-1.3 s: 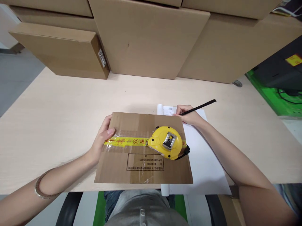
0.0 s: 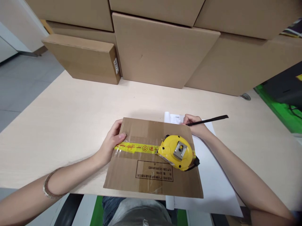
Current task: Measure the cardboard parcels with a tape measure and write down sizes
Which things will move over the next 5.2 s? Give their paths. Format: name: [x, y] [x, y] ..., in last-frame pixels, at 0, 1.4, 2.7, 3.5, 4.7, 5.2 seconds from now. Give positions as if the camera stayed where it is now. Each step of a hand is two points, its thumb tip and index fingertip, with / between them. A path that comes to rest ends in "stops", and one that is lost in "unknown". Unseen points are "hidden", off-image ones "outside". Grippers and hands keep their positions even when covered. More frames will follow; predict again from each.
small SF Express cardboard box: [155, 157] [155, 157] [156, 156] [155, 155] [153, 164] [150, 166]
yellow tape measure: [177, 153] [177, 153] [177, 153] [177, 153] [150, 152] [133, 142]
black pen: [207, 121] [207, 122] [200, 113] [189, 126] stops
left hand: [128, 131]/[129, 123] [127, 132]/[129, 123] [128, 132]/[129, 123] [127, 132]/[130, 124] [120, 162]/[128, 123] [121, 154]/[123, 127]
right hand: [180, 125]/[187, 126] [179, 125]/[186, 125] [183, 121]/[195, 131] [188, 129]/[202, 135] [144, 168]/[130, 144] [136, 151]/[111, 148]

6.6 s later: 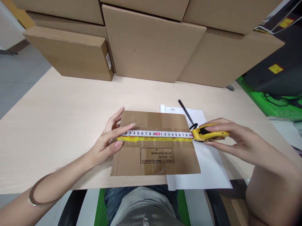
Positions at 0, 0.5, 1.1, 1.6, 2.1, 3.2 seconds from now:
small SF Express cardboard box: [156, 143] [156, 143] [156, 143] [158, 144] [158, 142] [157, 133]
yellow tape measure: [210, 133] [210, 133] [205, 127] [175, 130] hidden [185, 112]
left hand: [122, 142]/[132, 127] [122, 142]/[132, 126] [123, 144]/[122, 110] [123, 146]/[124, 112] [120, 130]/[129, 113] [127, 158]/[116, 121]
right hand: [208, 143]/[202, 132] [207, 144]/[199, 132] [201, 137]/[198, 116] [175, 143]/[167, 124] unknown

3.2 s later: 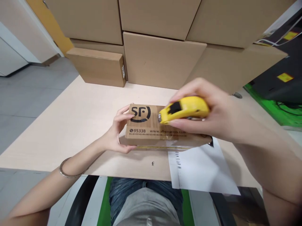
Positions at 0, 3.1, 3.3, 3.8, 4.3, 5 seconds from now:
yellow tape measure: [185, 110] [224, 119] [226, 119] [225, 119] [227, 117] [220, 114]
left hand: [136, 150]/[131, 115] [134, 152]/[131, 117] [135, 152]/[131, 117] [134, 153]/[131, 117] [134, 154]/[122, 112] [153, 161]/[151, 143]
right hand: [177, 116]/[170, 94] [208, 112]/[209, 117] [208, 115]/[205, 118] [204, 117]/[202, 123] [204, 108]/[211, 122] [209, 100]/[202, 109]

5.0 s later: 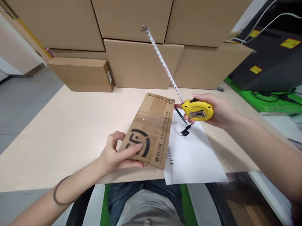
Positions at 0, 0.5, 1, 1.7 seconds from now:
small SF Express cardboard box: [150, 130] [156, 139] stops
yellow tape measure: [198, 110] [232, 106] [225, 107] [217, 108]
left hand: [143, 163]/[139, 145] [134, 123]/[127, 94] [140, 125]/[148, 105] [140, 124]/[150, 106]
right hand: [187, 98]/[183, 107] [208, 103]/[215, 106] unknown

